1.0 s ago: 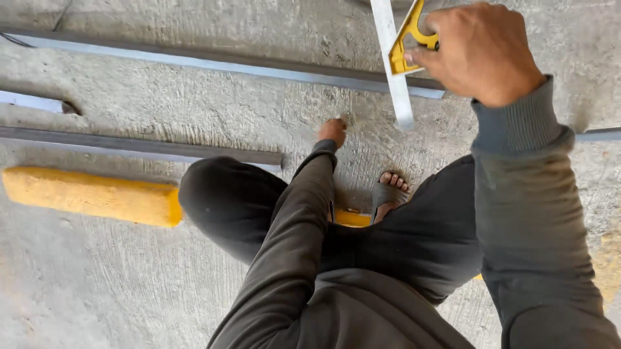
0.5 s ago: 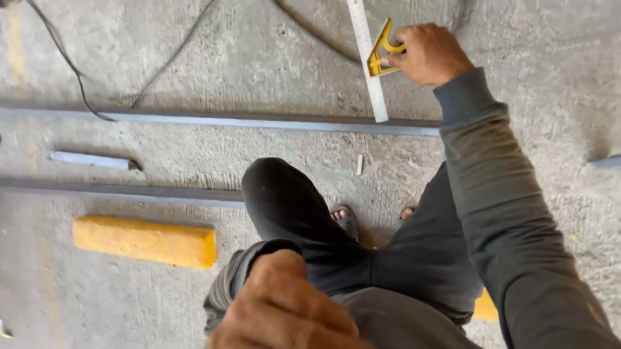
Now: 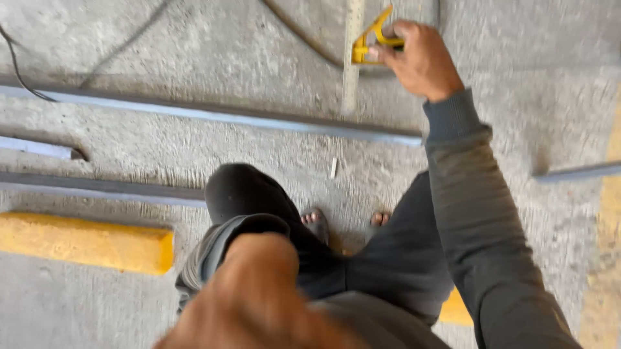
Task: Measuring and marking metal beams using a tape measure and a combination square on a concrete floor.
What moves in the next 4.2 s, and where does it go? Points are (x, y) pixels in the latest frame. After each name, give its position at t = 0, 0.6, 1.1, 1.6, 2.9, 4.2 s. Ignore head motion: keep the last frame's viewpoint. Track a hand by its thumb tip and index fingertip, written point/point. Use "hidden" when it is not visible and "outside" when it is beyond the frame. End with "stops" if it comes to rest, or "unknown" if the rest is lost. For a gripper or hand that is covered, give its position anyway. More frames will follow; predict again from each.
yellow combination square with steel ruler: (363, 48) (386, 53) (389, 60) (382, 64) (390, 80) (333, 68)
right hand: (370, 52)/(379, 41) (375, 87)/(381, 75) (367, 98)/(382, 89) (378, 78)/(382, 85) (373, 109)/(363, 96) (386, 78)/(386, 71)

